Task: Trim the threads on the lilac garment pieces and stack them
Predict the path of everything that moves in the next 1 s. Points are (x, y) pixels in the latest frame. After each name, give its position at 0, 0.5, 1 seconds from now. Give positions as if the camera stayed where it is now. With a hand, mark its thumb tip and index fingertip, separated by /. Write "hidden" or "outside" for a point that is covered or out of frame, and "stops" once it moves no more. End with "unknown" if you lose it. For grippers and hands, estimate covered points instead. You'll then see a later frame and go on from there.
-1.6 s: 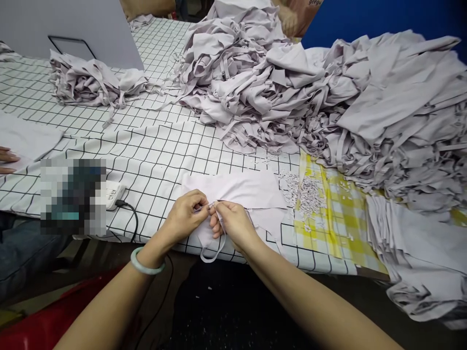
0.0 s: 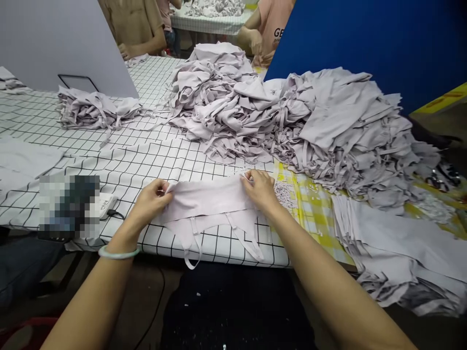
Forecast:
lilac garment piece with straps: (212, 204) (408, 308) (414, 242)
left hand: (176, 192)/(167, 193) (342, 251)/(323, 234) (388, 212)/(382, 203)
right hand: (243, 178)/(247, 182) outside outside

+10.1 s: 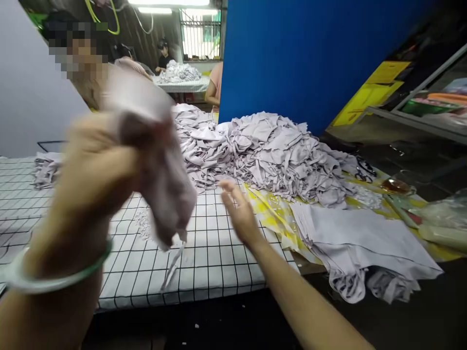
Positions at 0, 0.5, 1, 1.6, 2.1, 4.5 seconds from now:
lilac garment piece with straps: hidden (232, 241) (294, 294) (249, 235) (245, 230) (230, 232)
right hand: (208, 196)/(208, 182) (272, 215)/(276, 192) (360, 221)/(368, 218) (291, 216)/(286, 216) (254, 264)/(228, 247) (249, 238)/(247, 241)

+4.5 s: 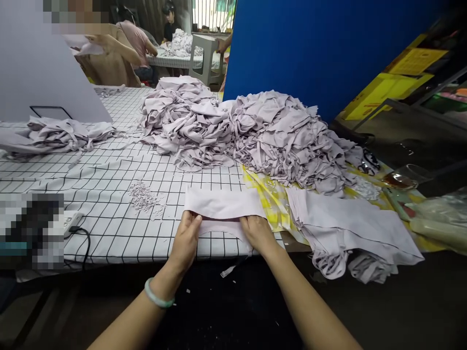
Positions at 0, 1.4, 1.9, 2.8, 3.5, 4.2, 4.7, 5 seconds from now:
lilac garment piece with straps: (223, 209) (216, 213) (215, 214) (212, 211) (210, 209) (210, 208) (207, 207) (208, 204)
left hand: (202, 215)/(201, 206) (176, 201)/(177, 206) (175, 198)/(177, 199) (241, 249)/(253, 250) (249, 251)/(254, 256) (243, 224)/(240, 227) (226, 224)/(233, 223) (226, 215)/(230, 219)
right hand: (241, 217)/(239, 221) (251, 193)/(254, 191) (248, 200)/(251, 203) (256, 272)/(250, 278) (268, 203)/(264, 202) (244, 228)/(239, 233) (238, 227)/(240, 238) (230, 219)/(232, 226)

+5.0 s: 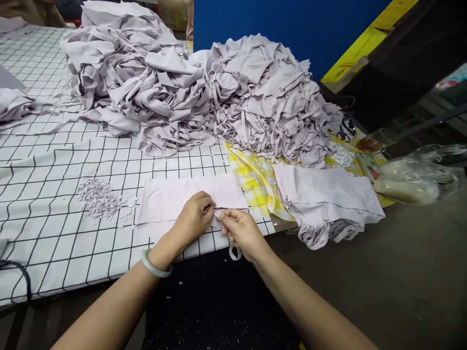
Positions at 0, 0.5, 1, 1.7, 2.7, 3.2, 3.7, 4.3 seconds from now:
lilac garment piece with straps: (188, 198) (187, 197) (187, 196) (186, 200) (182, 220) (171, 217) (181, 217) (194, 205)
left hand: (211, 207)/(216, 211) (209, 204)/(215, 211) (210, 206)/(217, 210) (222, 205)/(227, 188) (161, 263)/(169, 258) (158, 263)/(166, 260) (153, 252)/(154, 257) (169, 219)/(175, 218)
right hand: (217, 214)/(220, 220) (214, 210)/(215, 215) (218, 209)/(219, 211) (240, 260)/(238, 254) (176, 294)/(165, 287) (152, 189)/(156, 189) (149, 257)/(161, 274) (174, 225)/(172, 233)

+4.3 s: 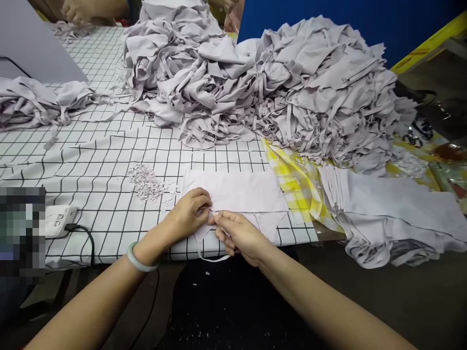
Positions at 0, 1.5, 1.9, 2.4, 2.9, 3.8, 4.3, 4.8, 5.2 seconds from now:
lilac garment piece with straps: (233, 197) (234, 196) (234, 196) (228, 196) (395, 259) (386, 201) (395, 206) stops
lilac garment piece with straps: hidden hidden hidden hidden hidden hidden hidden (317, 62) (294, 99)
left hand: (208, 209)/(213, 208) (208, 200)/(212, 205) (205, 198)/(212, 202) (187, 179)/(181, 179) unknown
right hand: (214, 214)/(211, 222) (215, 207)/(212, 209) (218, 237)/(210, 246) (271, 178)/(274, 179) unknown

